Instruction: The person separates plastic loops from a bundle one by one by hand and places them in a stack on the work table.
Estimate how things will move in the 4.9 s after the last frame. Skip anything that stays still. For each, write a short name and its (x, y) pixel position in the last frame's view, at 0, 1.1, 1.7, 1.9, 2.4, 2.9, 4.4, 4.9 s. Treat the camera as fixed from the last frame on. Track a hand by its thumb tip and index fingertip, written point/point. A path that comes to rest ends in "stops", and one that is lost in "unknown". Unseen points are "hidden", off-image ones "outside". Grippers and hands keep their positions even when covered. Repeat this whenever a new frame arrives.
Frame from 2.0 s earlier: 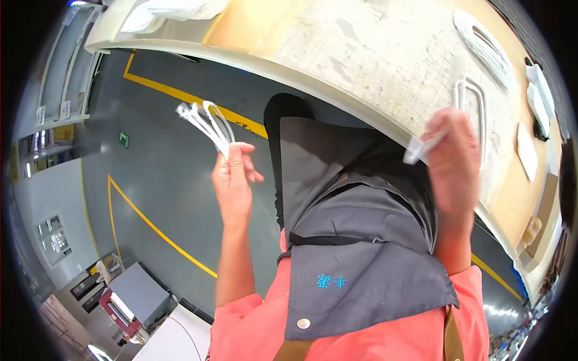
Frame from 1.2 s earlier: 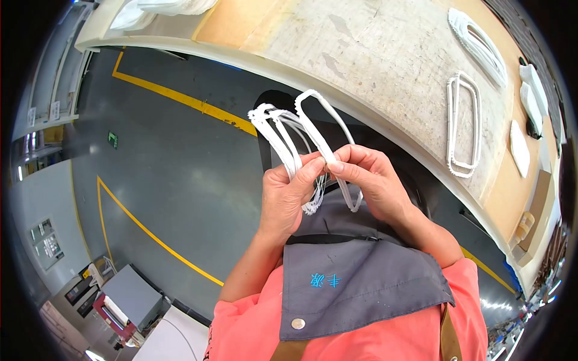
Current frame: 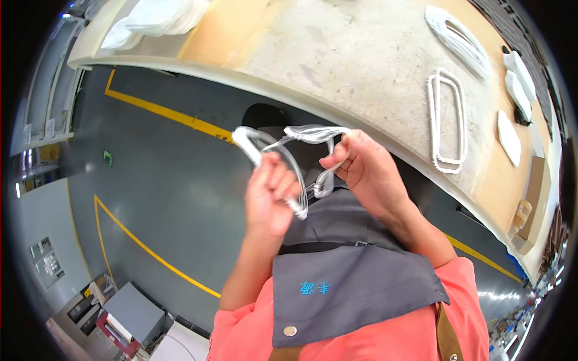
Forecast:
bundle of white plastic loops: (269, 167) (268, 161) (272, 158) (266, 166) (196, 179) (270, 167) (266, 169) (276, 164)
thin stack of white plastic loops: (321, 152) (299, 152) (307, 140) (327, 130) (489, 119) (304, 156) (307, 149) (324, 147)
left hand: (263, 157)/(275, 160) (296, 172)/(304, 161) (289, 161)/(305, 160) (249, 155)/(256, 156) (187, 170)/(197, 165) (284, 167)/(295, 158) (281, 163)/(287, 160) (257, 151)/(271, 156)
right hand: (356, 137)/(346, 144) (318, 168)/(310, 174) (320, 166)/(319, 167) (376, 124)/(368, 126) (499, 113)/(491, 100) (316, 166)/(311, 168) (324, 160)/(321, 162) (356, 136)/(349, 141)

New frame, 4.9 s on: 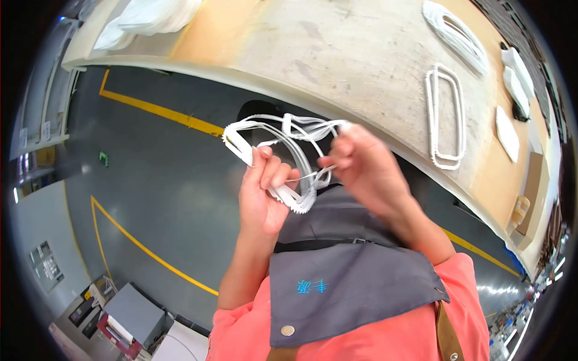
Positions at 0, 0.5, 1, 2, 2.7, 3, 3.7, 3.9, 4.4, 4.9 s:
bundle of white plastic loops: (271, 162) (166, 173) (262, 151) (163, 163) (268, 172) (270, 169) (209, 184) (170, 181) (264, 171) (267, 175)
thin stack of white plastic loops: (321, 144) (428, 125) (294, 134) (384, 129) (295, 152) (293, 148) (435, 108) (441, 114) (300, 157) (312, 146)
left hand: (251, 150)/(266, 154) (173, 164)/(190, 154) (289, 162)/(300, 152) (179, 168)/(195, 162) (289, 164)/(300, 154) (291, 163)/(302, 156) (177, 173)/(186, 173) (178, 169)/(194, 167) (280, 162)/(296, 158) (254, 158)/(262, 156)
right hand: (354, 133)/(346, 138) (455, 111)/(445, 98) (305, 164)/(301, 168) (387, 124)/(376, 121) (313, 163)/(306, 169) (309, 167)/(308, 175) (481, 103)/(475, 93) (465, 108)/(455, 96) (310, 167)/(304, 175) (342, 132)/(329, 133)

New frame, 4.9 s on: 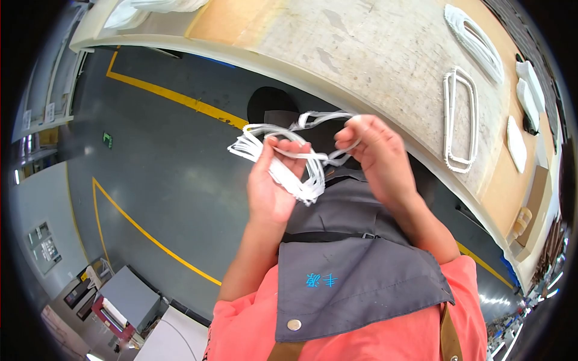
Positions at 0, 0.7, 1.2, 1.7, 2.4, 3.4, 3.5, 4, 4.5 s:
bundle of white plastic loops: (280, 162) (267, 148) (275, 146) (215, 145) (288, 130) (401, 132) (425, 112) (493, 43) (475, 44)
thin stack of white plastic loops: (330, 135) (336, 104) hidden hidden hidden hidden hidden hidden hidden
left hand: (267, 144)/(276, 143) (260, 138)/(277, 140) (280, 142)/(302, 139) (205, 131)/(218, 118) (309, 208)/(319, 206) (351, 219)/(363, 182) (389, 195)/(399, 162) (491, 22)/(479, 17) (472, 16)/outside
right hand: (362, 124)/(348, 124) (336, 143)/(330, 134) (312, 156)/(310, 150) unknown

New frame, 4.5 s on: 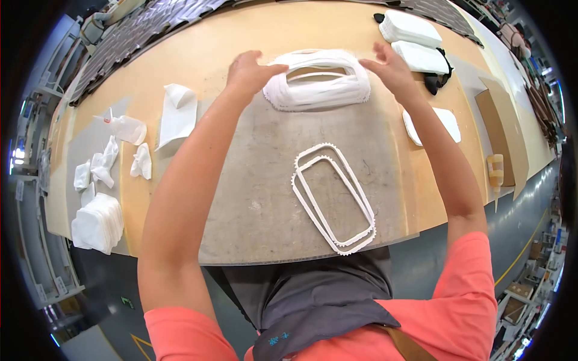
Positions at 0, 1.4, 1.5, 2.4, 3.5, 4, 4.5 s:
thin stack of white plastic loops: (335, 195) (362, 180) (368, 180) (243, 293) (253, 292) stops
left hand: (281, 67)/(258, 57) (264, 272)/(264, 261) (269, 275)/(271, 264) (213, 331)/(216, 316) (245, 322)/(249, 315) (246, 319)/(250, 310) (244, 317)/(248, 307)
right hand: (363, 60)/(375, 47) (366, 191)/(355, 186) (373, 197)/(357, 185) (245, 310)/(237, 301) (253, 325)/(257, 326) (251, 320)/(257, 323) (249, 318)/(254, 321)

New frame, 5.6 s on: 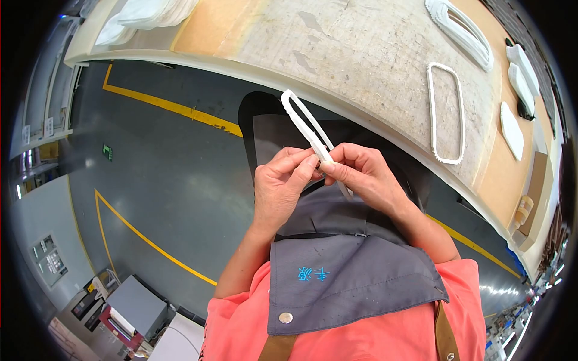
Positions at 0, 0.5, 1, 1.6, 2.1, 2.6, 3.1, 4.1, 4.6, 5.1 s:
thin stack of white plastic loops: (316, 143) (316, 136) (304, 124) (379, 116) (268, 140) (288, 145) (293, 146) (298, 139) (335, 113) (293, 124)
small bunch of white plastic loops: hidden hidden hidden (217, 146) (256, 146) (263, 166) (263, 166) (271, 144) (264, 167) (232, 148)
left hand: (312, 160)/(318, 150) (304, 155)/(311, 150) (281, 141)/(293, 142) (174, 158)/(182, 154) (251, 153)/(257, 142) (279, 153)/(286, 144) (280, 158)/(288, 147) (295, 143)/(304, 141) (228, 143)/(238, 146) (232, 144)/(256, 148)
right hand: (327, 164)/(322, 169) (328, 161)/(331, 161) (314, 162)/(314, 163) (443, 90)/(428, 86) (297, 156)/(293, 155) (298, 159)/(297, 162) (298, 161)/(300, 166) (310, 164)/(313, 165) (392, 100)/(380, 103) (329, 152)/(326, 151)

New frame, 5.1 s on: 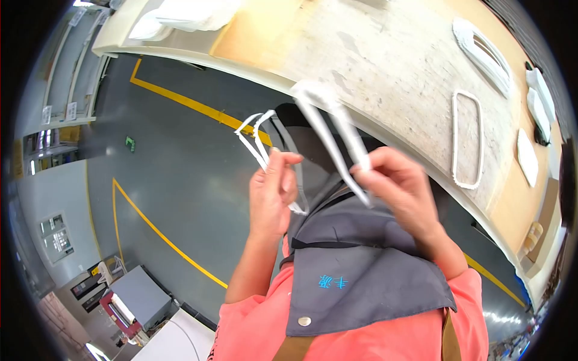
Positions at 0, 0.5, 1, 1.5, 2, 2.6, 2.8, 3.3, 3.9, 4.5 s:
thin stack of white plastic loops: (334, 143) (331, 166) (340, 165) (346, 159) (338, 165) (431, 148) (498, 141) (338, 163) (408, 140) (369, 130)
small bunch of white plastic loops: (273, 158) (295, 179) (299, 175) (305, 167) (300, 166) (266, 171) (223, 176) (302, 174) (263, 175) (224, 162)
left hand: (273, 154)/(295, 161) (319, 178)/(327, 171) (328, 175)/(335, 172) (333, 167)/(336, 168) (333, 167)/(334, 161) (244, 159)/(250, 158) (215, 163)/(224, 163) (311, 167)/(333, 163) (233, 164)/(236, 159) (215, 164)/(227, 159)
right hand: (365, 172)/(361, 171) (337, 184)/(339, 187) (337, 188)/(345, 190) (342, 183)/(349, 186) (343, 171)/(346, 171) (475, 132)/(468, 127) (504, 140)/(499, 131) (336, 185)/(338, 178) (467, 120)/(455, 112) (383, 158)/(375, 147)

